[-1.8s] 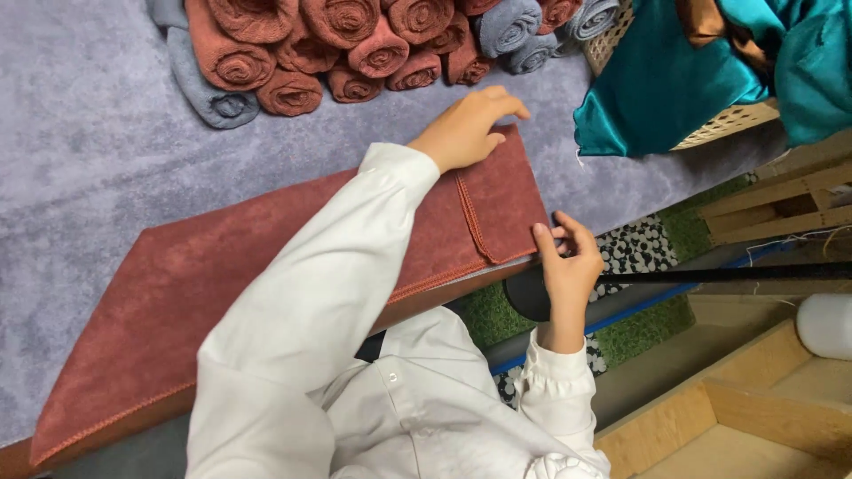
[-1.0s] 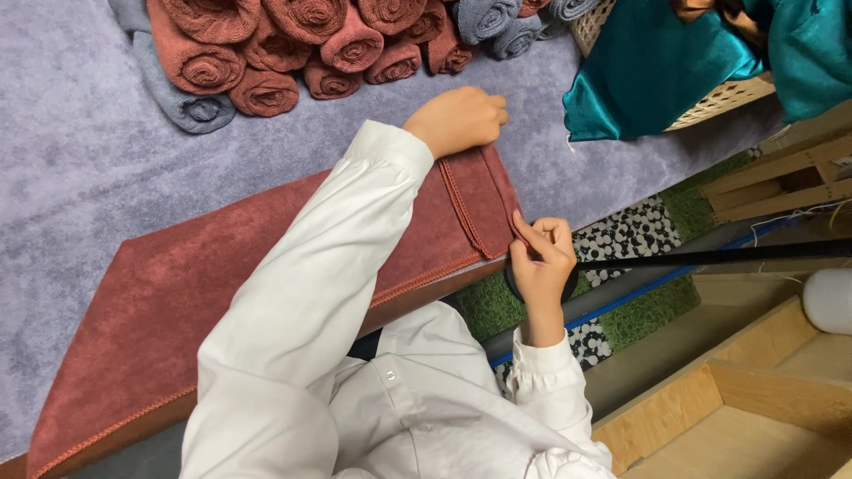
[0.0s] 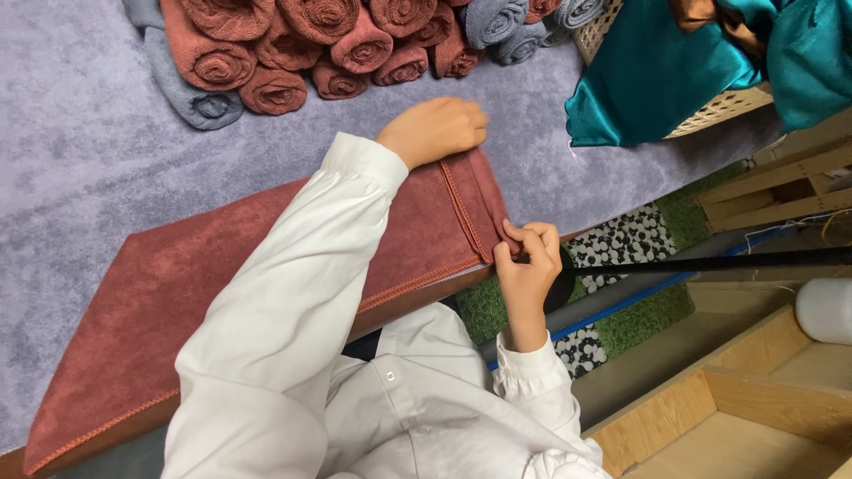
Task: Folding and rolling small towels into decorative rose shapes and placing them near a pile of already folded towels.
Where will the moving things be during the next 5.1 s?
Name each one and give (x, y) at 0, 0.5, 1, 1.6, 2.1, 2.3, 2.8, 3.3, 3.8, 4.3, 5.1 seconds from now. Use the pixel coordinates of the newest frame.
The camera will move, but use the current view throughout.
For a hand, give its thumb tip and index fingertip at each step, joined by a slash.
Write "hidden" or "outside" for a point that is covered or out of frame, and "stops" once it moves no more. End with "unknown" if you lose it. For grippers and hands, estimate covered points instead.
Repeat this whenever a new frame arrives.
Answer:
rust-red towel: (264, 283) (259, 284) (253, 282) (245, 286) (242, 290) (237, 291) (233, 290) (218, 289) (207, 297) (214, 297) (189, 310)
left hand: (470, 117)/(464, 134) (473, 125)/(475, 141) (456, 138)/(442, 152) (433, 151)/(428, 160) (402, 172)/(405, 174) (387, 187)/(393, 182) (368, 189)/(376, 188) (363, 292)/(380, 272) (390, 300)/(379, 290) (383, 302)/(384, 310) (338, 318)/(342, 316)
right hand: (508, 239)/(504, 225) (493, 237)/(512, 228) (480, 247)/(486, 227) (457, 255)/(460, 240) (443, 255)/(458, 233) (440, 262)/(438, 246) (447, 225)/(426, 199) (358, 236)/(320, 196) (299, 286)/(256, 211) (367, 285)/(317, 234) (261, 318)/(206, 254)

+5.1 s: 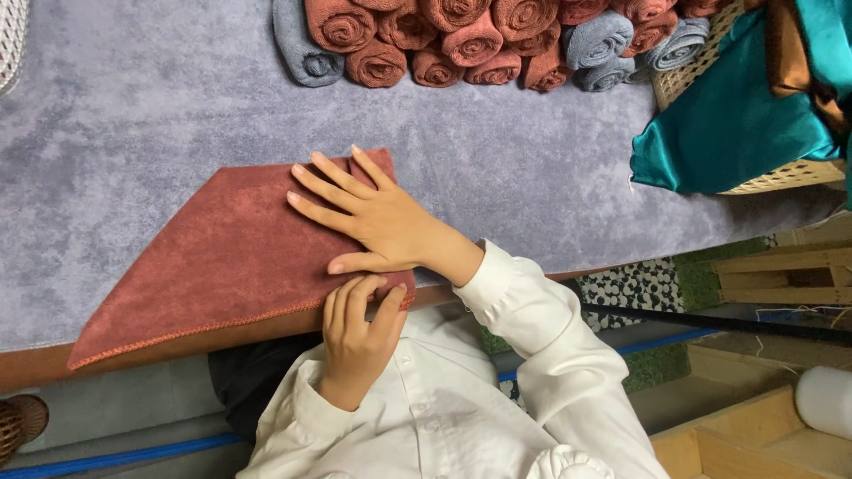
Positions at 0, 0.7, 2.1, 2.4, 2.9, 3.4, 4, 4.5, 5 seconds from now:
rust-red towel: (266, 249) (311, 233) (372, 228) (374, 225) (373, 225) (419, 238) (409, 235) (373, 226) (335, 217)
left hand: (394, 290)/(401, 289) (425, 283)/(428, 287) (217, 292)/(201, 302) (227, 284)/(208, 284) (444, 280)/(441, 273) (470, 298)/(462, 313) (263, 285)/(247, 294) (238, 298)/(227, 307) (289, 270)/(286, 275)
right hand: (328, 272)/(291, 201) (414, 227)/(395, 224) (414, 276)/(376, 204) (388, 281)/(346, 205) (422, 277)/(368, 184) (482, 280)/(447, 217) (429, 252)/(391, 185) (295, 243)/(266, 176) (171, 185)/(141, 208)

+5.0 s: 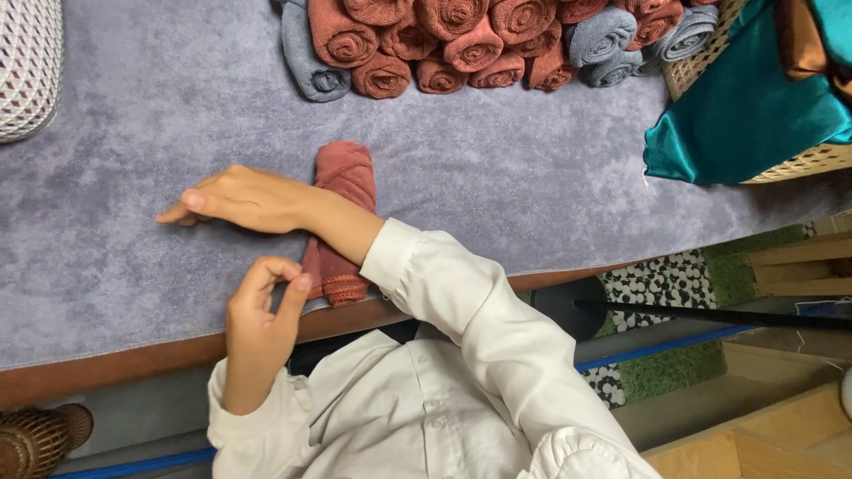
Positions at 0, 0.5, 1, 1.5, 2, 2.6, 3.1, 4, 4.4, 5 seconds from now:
rust-red towel: (342, 224) (347, 220) (348, 217) (341, 222) (329, 226) (327, 231) (349, 223) (350, 217) (349, 220) (418, 306)
left hand: (300, 276)/(297, 281) (346, 277)/(351, 276) (345, 278)/(357, 283) (361, 282)/(363, 282) (355, 287)/(360, 286) (359, 293)/(349, 285) (364, 281)/(371, 293) (339, 274)/(350, 281) (333, 278)/(340, 288) (358, 348)/(347, 370)
right hand: (186, 200)/(162, 223) (240, 161)/(188, 169) (370, 284)/(371, 265) (376, 272)/(367, 262) (371, 270)/(359, 267) (370, 285)/(357, 280) (387, 292)/(379, 292) (385, 307)/(365, 294) (383, 314)/(367, 307) (464, 312)/(457, 212)

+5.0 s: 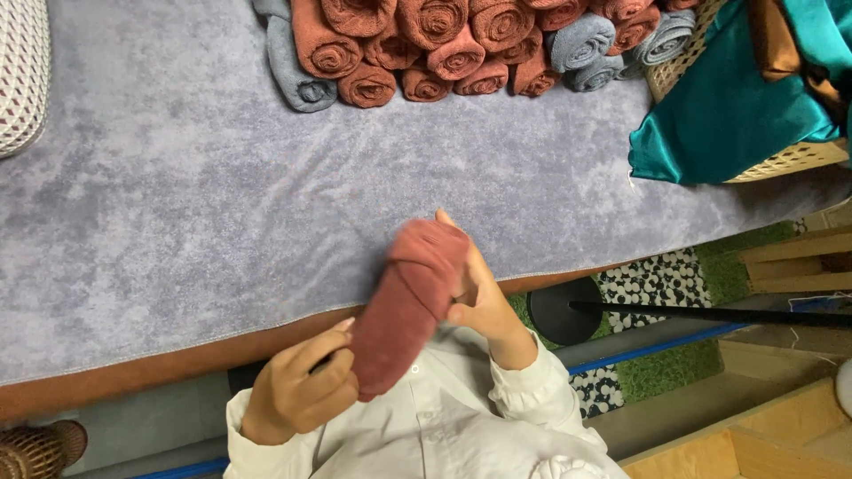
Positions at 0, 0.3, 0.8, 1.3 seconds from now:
rust-red towel: (406, 309) (432, 301) outside hidden
left hand: (347, 351)/(337, 374) (342, 316)/(332, 314) (327, 317)/(316, 327) (326, 326)/(316, 328)
right hand: (451, 313)/(444, 215) (466, 326)/(477, 251) outside unknown

